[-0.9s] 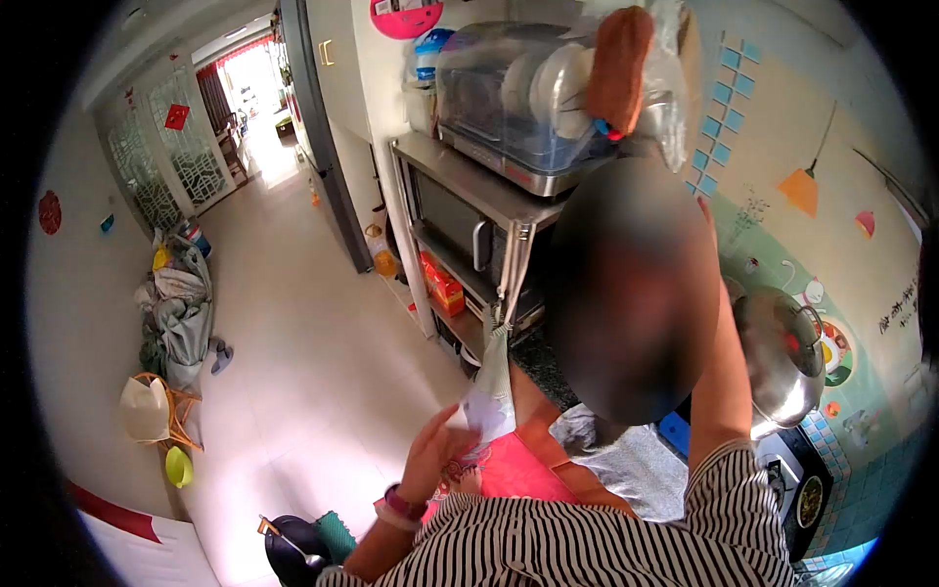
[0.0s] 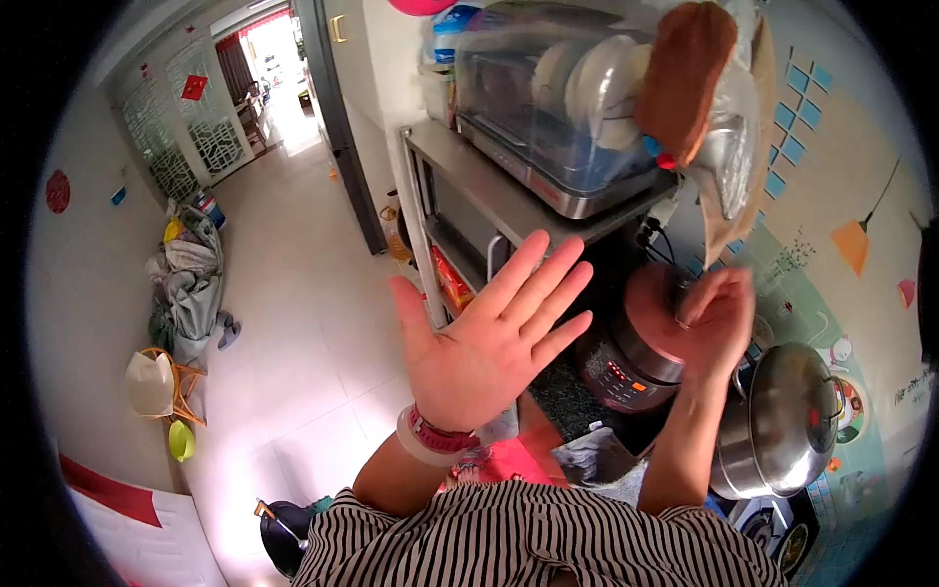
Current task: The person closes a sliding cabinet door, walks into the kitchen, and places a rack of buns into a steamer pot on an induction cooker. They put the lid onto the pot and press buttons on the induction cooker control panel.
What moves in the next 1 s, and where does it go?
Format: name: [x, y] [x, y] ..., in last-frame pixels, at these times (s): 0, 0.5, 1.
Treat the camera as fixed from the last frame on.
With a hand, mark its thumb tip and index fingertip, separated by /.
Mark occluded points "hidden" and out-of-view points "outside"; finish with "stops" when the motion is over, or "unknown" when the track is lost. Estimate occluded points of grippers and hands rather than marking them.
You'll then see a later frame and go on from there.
left hand: [390, 273]/[547, 238] [602, 330]/[634, 329] [614, 514]/[664, 463]
right hand: [747, 273]/[718, 294] [595, 350]/[588, 346] [628, 564]/[651, 505]

